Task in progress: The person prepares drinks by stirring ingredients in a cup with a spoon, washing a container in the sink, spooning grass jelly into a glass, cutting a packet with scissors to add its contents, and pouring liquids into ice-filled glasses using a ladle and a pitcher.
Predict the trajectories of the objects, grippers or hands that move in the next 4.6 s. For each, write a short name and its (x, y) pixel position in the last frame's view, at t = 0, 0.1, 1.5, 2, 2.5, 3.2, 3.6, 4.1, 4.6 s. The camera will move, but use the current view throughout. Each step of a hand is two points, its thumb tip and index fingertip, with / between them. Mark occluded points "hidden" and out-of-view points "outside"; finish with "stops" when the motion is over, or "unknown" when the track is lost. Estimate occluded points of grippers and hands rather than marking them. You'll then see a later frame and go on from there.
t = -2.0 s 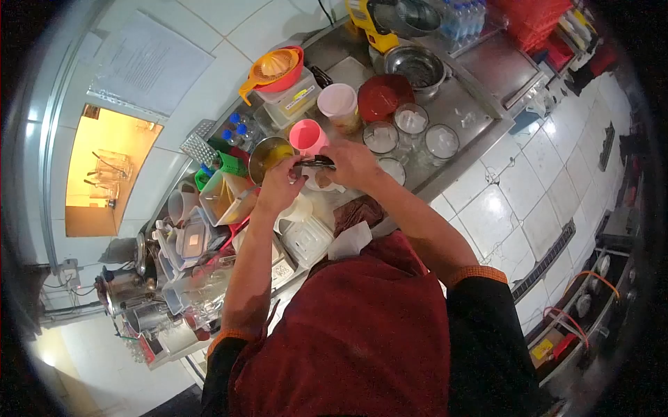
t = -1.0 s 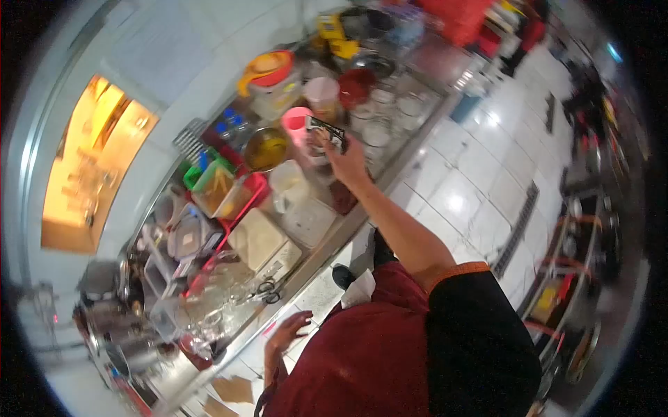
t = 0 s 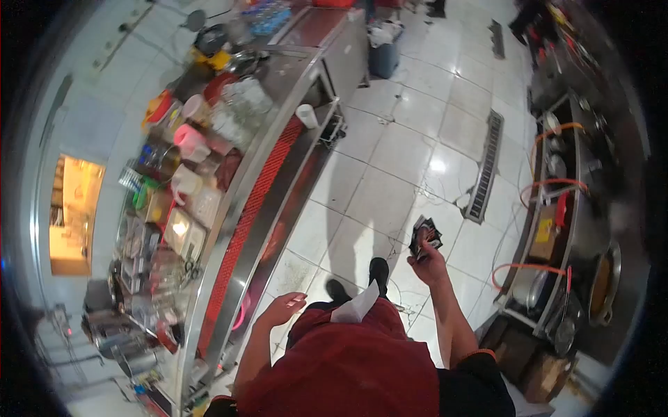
dark drink-powder packet: (424, 237) (424, 228) (392, 48) (393, 36) (384, 87) stops
left hand: (302, 302)/(303, 297) (295, 306)/(296, 302) (297, 131)/(299, 136) (341, 155)/(349, 164) (300, 166)/(302, 174) (185, 307)/(191, 299) (116, 375)/(119, 375) (101, 363)/(102, 365) (101, 363)/(99, 361)
right hand: (425, 243)/(420, 236) (422, 236)/(418, 229) (379, 29)/(378, 30) (383, 36)/(385, 38) (378, 115)/(379, 118) (274, 205)/(276, 201) (266, 249)/(271, 250) (244, 305)/(251, 308) (237, 329)/(243, 328)

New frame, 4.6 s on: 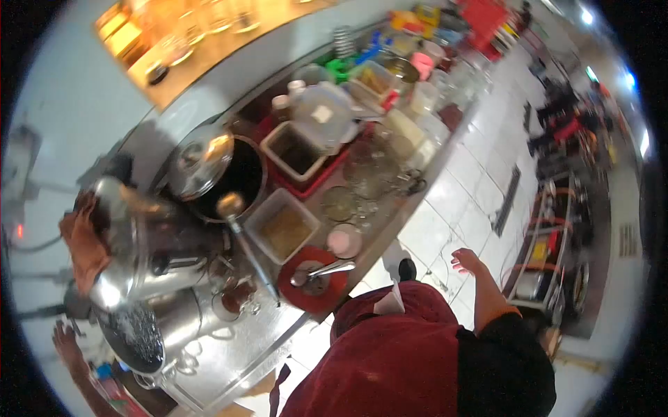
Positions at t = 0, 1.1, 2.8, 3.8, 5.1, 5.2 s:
left hand: (70, 335)/(65, 328) (509, 194)/(500, 191) unknown
right hand: (455, 254)/(453, 255) (493, 194)/(489, 195) unknown

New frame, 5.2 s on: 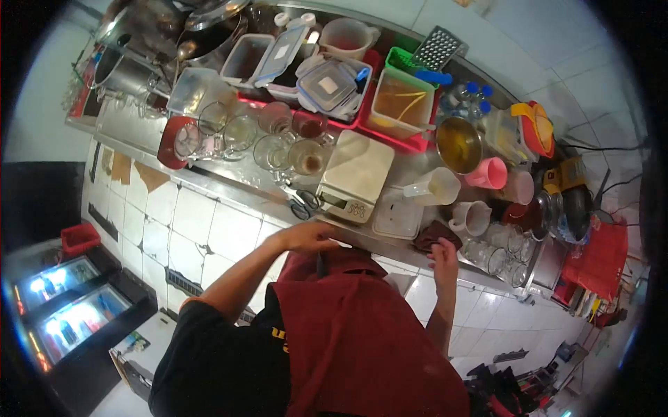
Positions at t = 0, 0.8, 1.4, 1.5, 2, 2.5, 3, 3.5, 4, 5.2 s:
black-handled scissors: (299, 198) (298, 207) (243, 229) (237, 226) (263, 185) (248, 190) (214, 221) (200, 235) (177, 246) (167, 249)
maroon wiping cloth: (434, 237) (444, 253) (305, 205) (294, 201) (305, 195) (297, 190) (280, 183) (284, 188) (272, 201) (274, 197)
left hand: (336, 248)/(338, 239) (298, 193)/(295, 208) (246, 229)/(244, 236) (241, 230)/(236, 235) (256, 194)/(269, 173) (240, 193)/(239, 188) (215, 227)/(208, 222) (199, 242)/(197, 239) (177, 252)/(172, 251) (168, 252)/(163, 253)
right hand: (434, 247)/(440, 239) (446, 264)/(451, 253) (297, 211)/(310, 198) (286, 207)/(297, 195) (296, 195)/(307, 188) (285, 189)/(293, 177) (280, 191)/(280, 181) (271, 197)/(273, 188) (251, 204)/(258, 189) (259, 207)/(275, 190)

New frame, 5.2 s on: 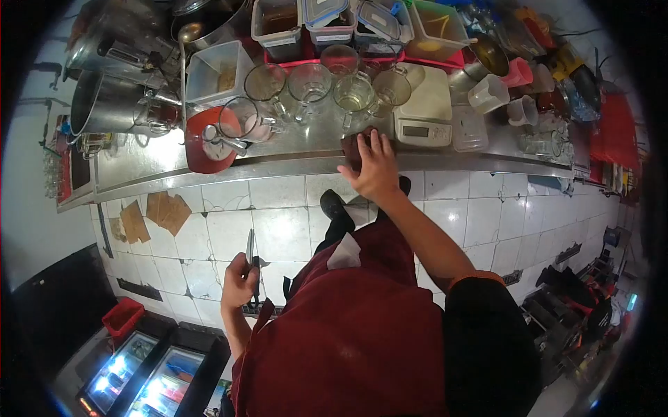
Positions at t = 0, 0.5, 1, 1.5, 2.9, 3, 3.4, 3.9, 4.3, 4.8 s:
black-handled scissors: (252, 265) (236, 273) (241, 286) (245, 265) (494, 149) (493, 143) hidden hidden hidden (496, 138)
maroon wiping cloth: (358, 149) (354, 146) (252, 208) (299, 141) (320, 153) stops
narrow black packet strip: hidden hidden hidden hidden (548, 226) (555, 225) (570, 222) hidden hidden hidden
left hand: (255, 268)/(249, 272) (241, 276)/(236, 281) (244, 287)/(239, 293) (252, 268)/(248, 273) (512, 161)/(509, 151) (510, 156)/(508, 146) (520, 164)/(510, 151) (573, 206)/(565, 211) (598, 210)/(597, 198) (483, 302)/(472, 302)
right hand: (351, 163)/(363, 137) (347, 151)/(348, 140) (270, 201)/(254, 198) (280, 171)/(273, 163) (557, 227)/(555, 224) (562, 224)/(561, 222) (576, 225)/(575, 224) (581, 183)/(580, 185) (552, 223)/(547, 222) (536, 242)/(529, 238)

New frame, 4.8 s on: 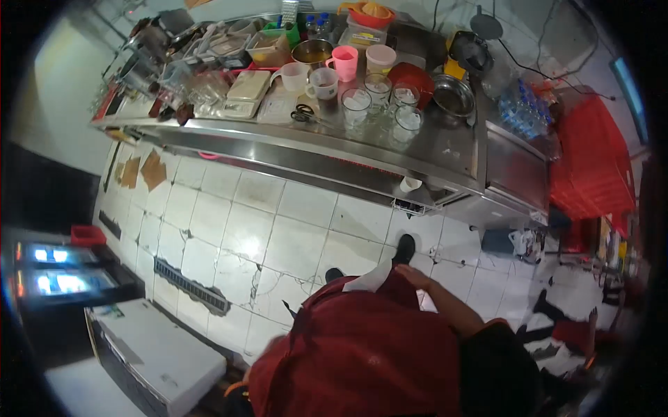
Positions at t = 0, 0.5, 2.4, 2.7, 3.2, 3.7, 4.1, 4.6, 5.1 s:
translucent measuring cup with brown mix: (324, 84) (324, 84) (187, 87) (210, 77) (250, 86) (260, 78) (256, 84) (247, 82) (244, 80)
small stirring spoon: hidden hidden hidden (248, 22) (235, 55) (236, 60) (237, 64) stops
left hand: (295, 315)/(292, 315) (258, 242)/(259, 244) (184, 90)/(189, 93) (200, 83)/(204, 85) (239, 80)/(239, 86) (252, 89)/(245, 92) (247, 95)/(243, 97) (241, 94)/(242, 95) (237, 93)/(240, 93)
right hand: (396, 269)/(396, 267) (394, 193)/(393, 197) (256, 30)/(259, 31) (254, 21)/(258, 22) (241, 56)/(245, 50) (260, 79)/(265, 75) (246, 67)/(254, 69) (237, 64)/(243, 67) (236, 64)/(243, 65)

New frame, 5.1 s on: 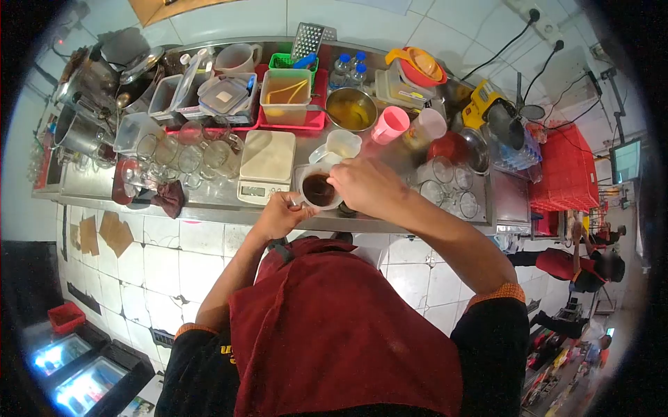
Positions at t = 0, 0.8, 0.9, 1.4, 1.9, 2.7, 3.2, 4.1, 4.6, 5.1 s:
translucent measuring cup with brown mix: (318, 189) (327, 202) (335, 205) (351, 197) (355, 193) (354, 193) (351, 192) (337, 192) (322, 191) (331, 204)
small stirring spoon: (327, 188) hidden hidden hidden (370, 196) (371, 197) (365, 193) hidden hidden hidden
left hand: (314, 211)/(315, 208) (320, 223)/(316, 224) (328, 222)/(314, 225) (343, 214)/(338, 217) (348, 214)/(344, 213) (348, 213)/(348, 213) (343, 212)/(341, 211) (333, 212)/(328, 211) (323, 215)/(323, 216) (331, 218)/(334, 214)
right hand: (332, 184)/(340, 183) (349, 212)/(352, 210) (359, 207)/(361, 203) (381, 208)/(382, 205) (378, 206)/(383, 206) (380, 205)/(383, 205) (372, 188)/(377, 193) (359, 194)/(364, 194) (349, 205)/(352, 200) (362, 207)/(366, 204)

